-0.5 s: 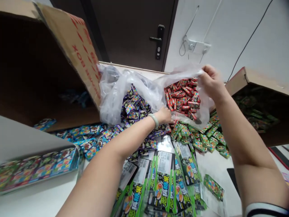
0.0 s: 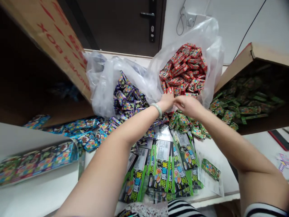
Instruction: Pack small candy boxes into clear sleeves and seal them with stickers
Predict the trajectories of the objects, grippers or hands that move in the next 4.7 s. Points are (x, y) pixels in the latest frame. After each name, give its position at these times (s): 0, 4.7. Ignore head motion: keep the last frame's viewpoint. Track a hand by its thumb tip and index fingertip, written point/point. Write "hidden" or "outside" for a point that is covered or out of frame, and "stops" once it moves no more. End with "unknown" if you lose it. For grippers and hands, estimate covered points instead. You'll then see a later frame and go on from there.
clear plastic bag of red candy boxes: (186, 69) (176, 83)
left hand: (174, 102)/(173, 101) (145, 58)/(139, 47)

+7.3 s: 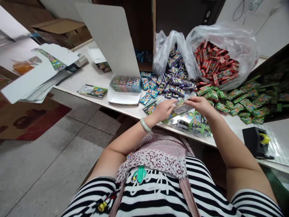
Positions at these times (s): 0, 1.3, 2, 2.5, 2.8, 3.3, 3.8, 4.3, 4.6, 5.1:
clear sleeve with green and black printed card: (180, 109) (172, 107) (174, 98) (169, 110) (171, 116) (171, 121) (169, 121) stops
left hand: (175, 106)/(178, 102) (168, 107)/(172, 102) (171, 106)/(171, 104) (163, 103)/(163, 98) (165, 109)/(164, 99) (166, 111)/(168, 106) (166, 105)/(165, 108) (169, 107)/(166, 106) (166, 106)/(165, 108) (166, 111)/(168, 110)
right hand: (184, 102)/(184, 105) (173, 99)/(174, 102) (173, 104)/(176, 104) (170, 112)/(172, 112) (176, 111)/(179, 109) (179, 111)/(180, 110) (177, 108)/(180, 110) (173, 108)/(177, 109) (172, 107)/(175, 109) (174, 109)/(178, 111)

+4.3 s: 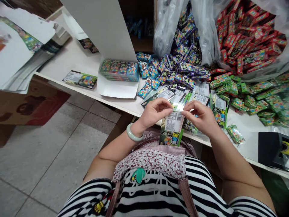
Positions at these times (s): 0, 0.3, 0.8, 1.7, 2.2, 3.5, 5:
clear sleeve with green and black printed card: (172, 128) (171, 129) (172, 129) (175, 129) (179, 128) (191, 107) (191, 107)
white sticker sheet: (234, 139) (234, 139) (234, 139) (234, 139) (234, 139) (243, 130) (274, 120)
small green candy box: (235, 134) (235, 134) (235, 134) (235, 134) (235, 134) (240, 139) (277, 143)
left hand: (173, 110)/(170, 108) (170, 110)/(168, 111) (170, 117)/(171, 115) (175, 116)/(176, 113) (174, 107)/(173, 104) (232, 124)/(233, 117) (255, 109)/(260, 106)
right hand: (180, 113)/(185, 114) (178, 112)/(182, 113) (180, 114)/(185, 117) (185, 118)/(184, 116) (246, 121)/(243, 118) (231, 141)/(233, 135) (277, 129)/(285, 125)

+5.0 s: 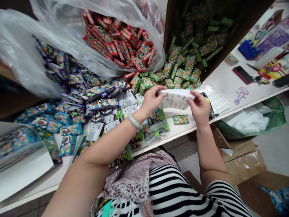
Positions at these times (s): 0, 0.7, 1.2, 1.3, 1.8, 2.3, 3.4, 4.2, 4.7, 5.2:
white sticker sheet: (176, 99) (162, 119) (163, 115) (163, 119) (164, 116) (161, 119) (159, 121) stops
left hand: (165, 95)/(166, 91) (157, 103)/(153, 106) (156, 109)/(156, 108) (156, 108)/(156, 107) (159, 109)/(155, 109) (160, 110)/(155, 113) (158, 111)/(157, 110) (156, 109)/(154, 113) (157, 112)/(157, 111) (157, 110)/(154, 114)
right hand: (187, 100)/(189, 93) (177, 107)/(180, 111) (172, 110)/(175, 111) (172, 109)/(176, 114) (170, 113)/(173, 111) (168, 112)/(172, 115) (162, 112)/(163, 111) (164, 112)/(167, 112) stops

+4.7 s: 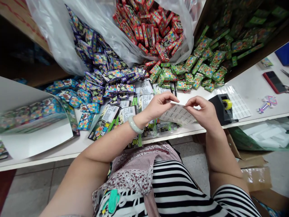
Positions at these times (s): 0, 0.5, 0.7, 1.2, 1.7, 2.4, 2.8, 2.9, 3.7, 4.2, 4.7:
white sticker sheet: (177, 114) (177, 115) (177, 116) (177, 120) (177, 126) (182, 112) (182, 111) (180, 108) (194, 109) (193, 113) (193, 113)
small green candy box: (205, 120) (205, 120) (205, 120) (205, 120) (205, 120) (205, 120) (202, 118) (200, 116) (194, 114) (197, 115) (194, 116)
small clear sealing sticker: hidden hidden hidden hidden hidden hidden hidden hidden hidden (208, 109) (222, 106)
left hand: (177, 104)/(177, 104) (178, 102)/(173, 106) (178, 101)/(170, 108) (180, 108)/(173, 111) (180, 108)/(170, 113) (176, 104)/(173, 102) (174, 102)/(173, 100) (172, 100)/(170, 99) (183, 103)/(188, 97) (186, 117)/(190, 114) (187, 116)/(192, 114)
right hand: (186, 106)/(187, 107) (185, 106)/(188, 107) (184, 106)/(188, 107) (179, 105)/(180, 105) (181, 104)/(180, 104) (195, 109)/(198, 108) (196, 119)/(198, 109) (196, 121)/(196, 113) (194, 121)/(194, 116) (207, 109)/(205, 109) (222, 108)/(221, 108)

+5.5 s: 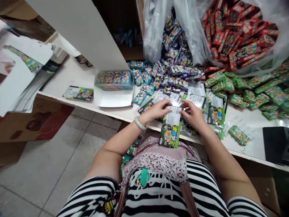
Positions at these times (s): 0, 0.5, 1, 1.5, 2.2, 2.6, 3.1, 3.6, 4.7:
clear sleeve with green and black printed card: (171, 127) (166, 131) (163, 132) (166, 134) (170, 107) (171, 108) (171, 109) (169, 107) (169, 114)
small green candy box: hidden hidden hidden hidden (231, 84) (210, 105) (206, 106) (198, 104) (192, 118)
small clear sealing sticker: (180, 107) (171, 112) (168, 112) hidden hidden hidden hidden hidden hidden
left hand: (172, 110)/(173, 107) (169, 117)/(168, 114) (167, 115)/(167, 113) (171, 119)/(168, 112) (157, 101)/(153, 97) (164, 113)/(163, 98) (170, 117)/(175, 99) (169, 119)/(172, 97) (169, 126)/(174, 103)
right hand: (180, 111)/(180, 100) (170, 113)/(177, 115) (161, 112)/(173, 114) (164, 116)/(168, 114) (231, 90)/(227, 83) (216, 110)/(211, 107) (210, 106)/(216, 97) (197, 115)/(198, 96) (196, 124)/(187, 116)

